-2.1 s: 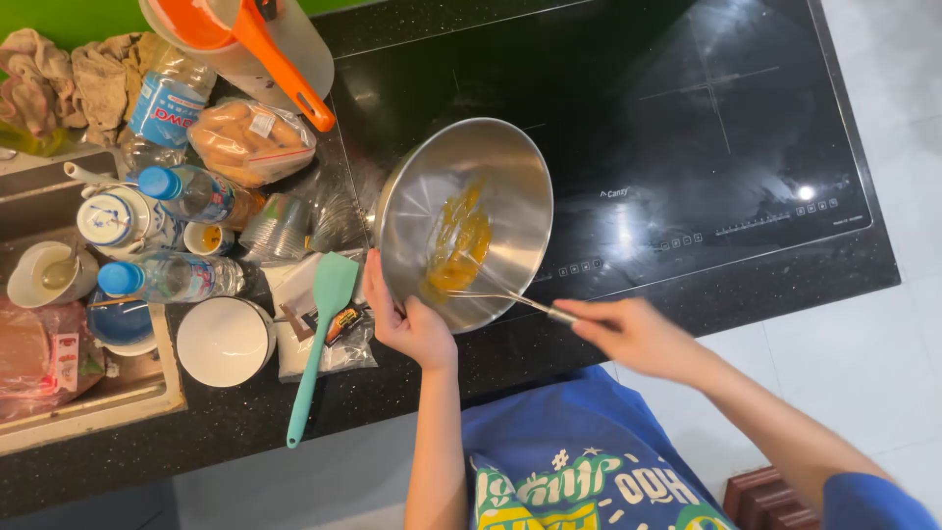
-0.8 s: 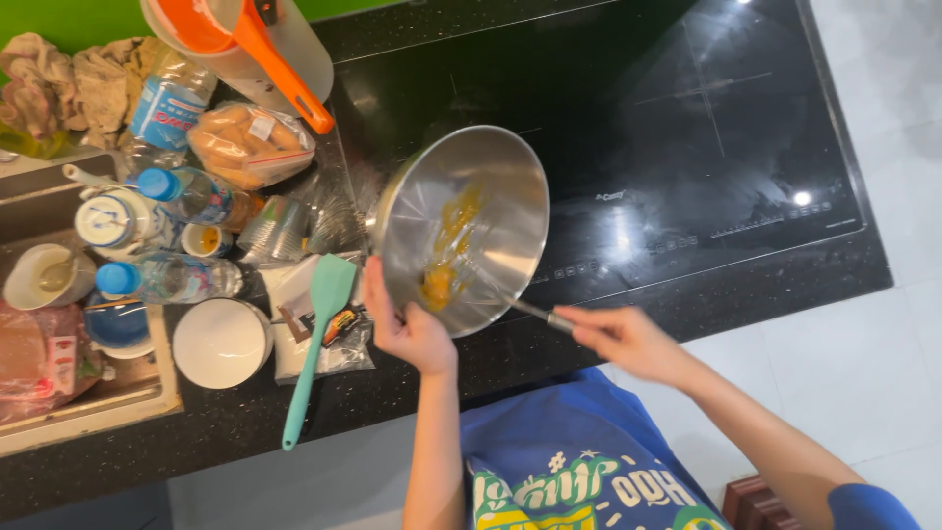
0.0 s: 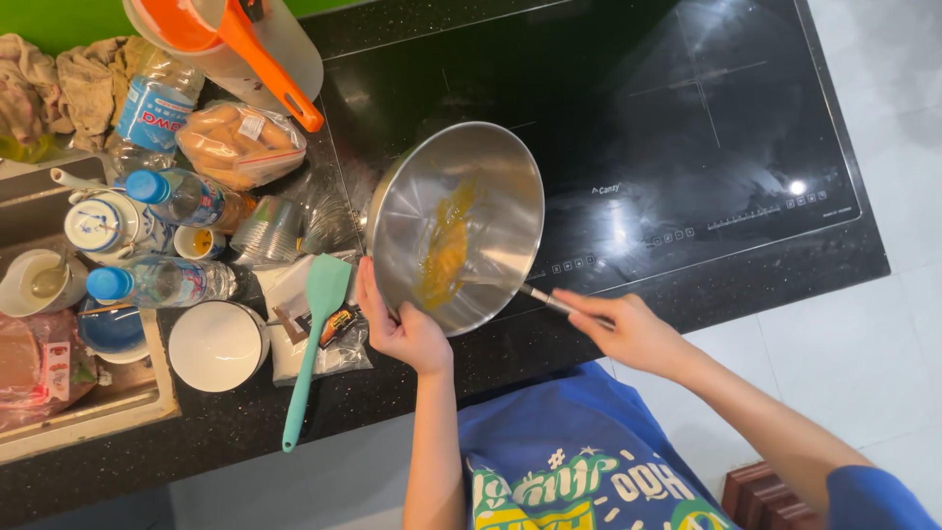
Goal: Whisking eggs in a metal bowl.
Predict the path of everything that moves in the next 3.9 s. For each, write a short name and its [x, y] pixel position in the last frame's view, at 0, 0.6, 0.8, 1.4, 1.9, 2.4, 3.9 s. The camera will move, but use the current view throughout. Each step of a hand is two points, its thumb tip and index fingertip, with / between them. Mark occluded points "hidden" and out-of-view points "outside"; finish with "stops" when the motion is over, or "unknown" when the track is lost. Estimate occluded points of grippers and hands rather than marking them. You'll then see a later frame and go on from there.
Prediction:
metal wire whisk: [525, 290] [543, 251] [531, 287] [516, 298] [527, 272] [530, 273] [528, 286]
right hand: [575, 319]/[558, 291] [592, 288]/[581, 263] [584, 314]/[568, 293] [571, 328]/[554, 303] [572, 303]/[561, 275] [578, 312]/[566, 284] [570, 318]/[556, 296]

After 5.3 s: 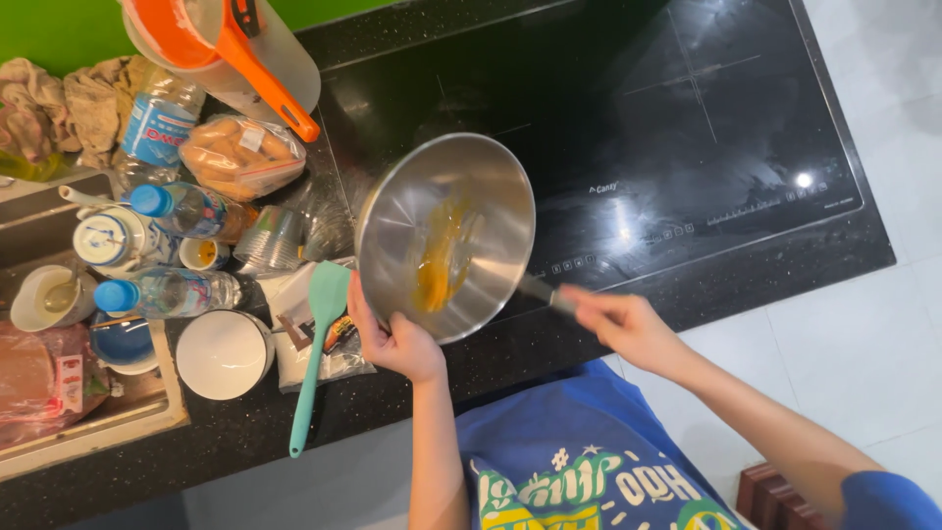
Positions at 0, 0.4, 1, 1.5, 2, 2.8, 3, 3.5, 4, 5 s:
metal wire whisk: [525, 284] [517, 295] [515, 296] [525, 280] [523, 285] [532, 264] [520, 294] [528, 228] [541, 232] [521, 290]
left hand: [396, 314]/[362, 272] [396, 314]/[363, 270] [396, 309]/[363, 269] [393, 308]/[361, 268] [393, 307]/[363, 263] stops
right hand: [583, 314]/[565, 297] [575, 322]/[557, 317] [570, 329]/[555, 301] [580, 317]/[567, 286] [585, 321]/[575, 305] [582, 303]/[570, 273] [582, 327]/[564, 299] [590, 256]/[567, 228] [600, 270]/[587, 236] [568, 320]/[555, 304]

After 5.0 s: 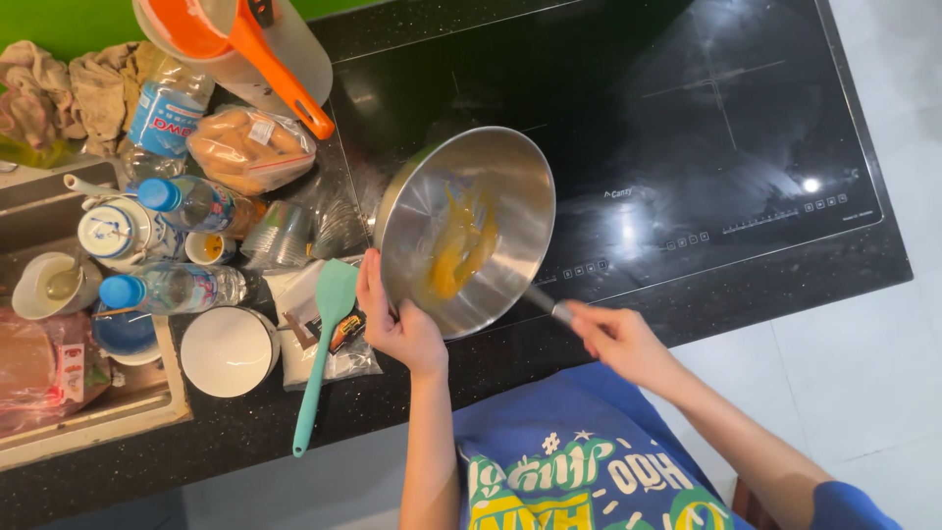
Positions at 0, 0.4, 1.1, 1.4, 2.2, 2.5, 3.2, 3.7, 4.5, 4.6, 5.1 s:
metal wire whisk: [530, 291] [524, 305] [539, 282] [517, 313] [520, 316] [527, 303] [524, 303] [521, 316] [540, 271] [522, 313] [532, 291]
right hand: [576, 323]/[564, 306] [575, 333]/[561, 315] [573, 321]/[566, 296] [565, 342]/[556, 322] [575, 327]/[560, 305] [579, 325]/[559, 297] [572, 333]/[555, 302] [571, 344]/[553, 317] [578, 323]/[567, 299] [577, 337]/[560, 320] [579, 324]/[564, 293]

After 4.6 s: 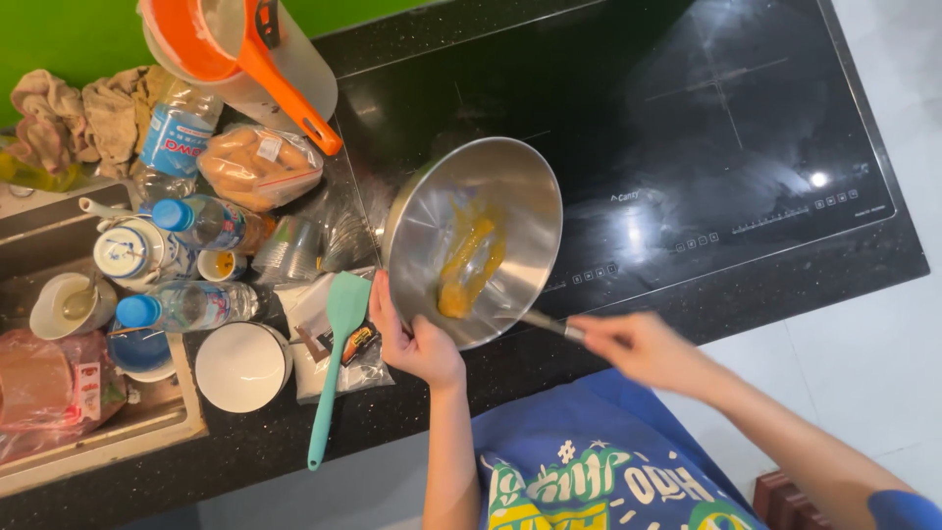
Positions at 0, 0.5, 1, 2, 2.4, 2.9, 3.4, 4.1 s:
metal wire whisk: [533, 318] [542, 296] [540, 291] [541, 281] [548, 270] [529, 314] [526, 318] [530, 307]
right hand: [589, 342]/[571, 324] [591, 329]/[574, 298] [587, 315]/[577, 298] [583, 330]/[578, 324] [590, 301]/[579, 276] [578, 343]/[563, 323] [578, 339]/[558, 324] [587, 314]/[569, 309]

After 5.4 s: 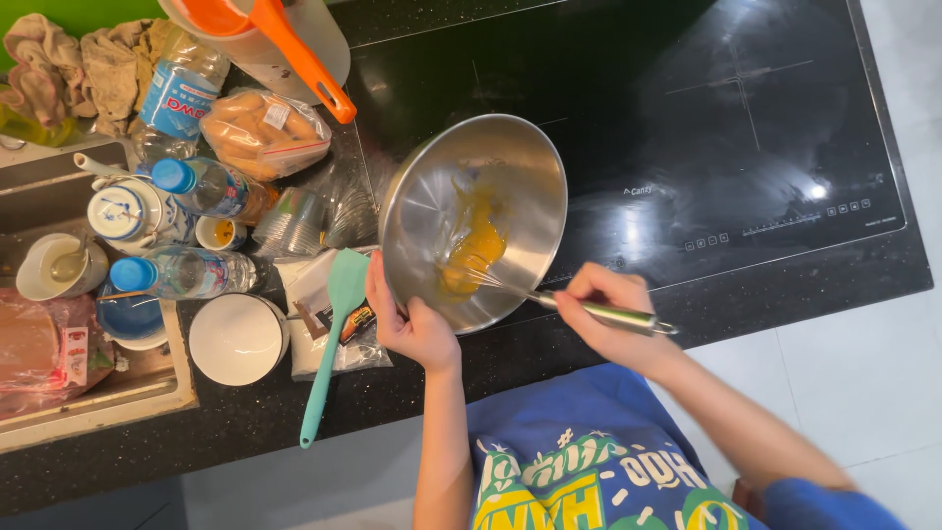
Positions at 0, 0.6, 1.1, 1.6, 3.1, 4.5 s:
metal wire whisk: [552, 300] [574, 280] [576, 290] [570, 294] [587, 294] [560, 283]
right hand: [560, 295]/[582, 305] [583, 278]/[598, 279] [597, 290]/[615, 293] [608, 286]/[624, 301] [630, 325]/[609, 294] [614, 305]/[599, 284]

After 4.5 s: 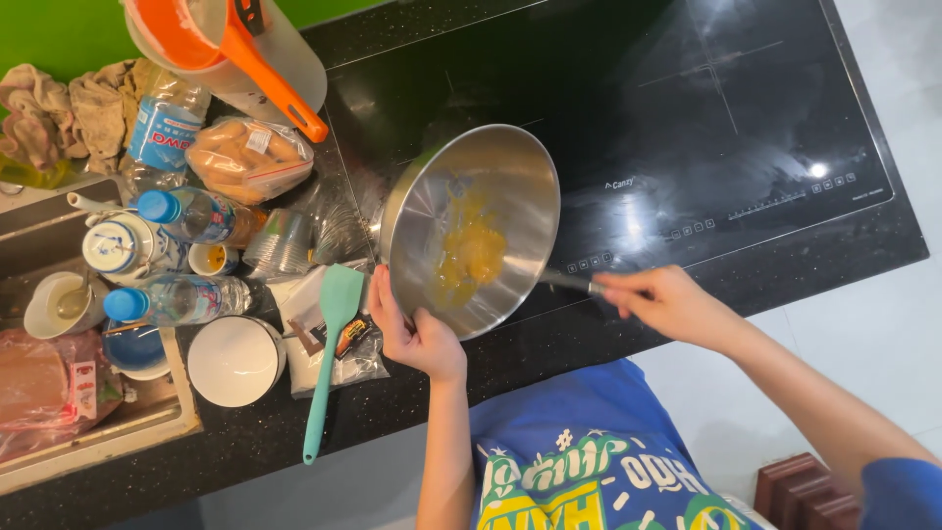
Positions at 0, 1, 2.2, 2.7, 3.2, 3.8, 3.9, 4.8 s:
metal wire whisk: [556, 278] [548, 281] [554, 255] [545, 270] [541, 278] [535, 303] [546, 270] [542, 279]
right hand: [612, 296]/[596, 276] [588, 296]/[578, 290] [590, 281]/[588, 262] [587, 297]/[580, 273] [582, 306]/[575, 282] [587, 320]/[574, 305] [590, 296]/[581, 276] [579, 293]/[578, 294]

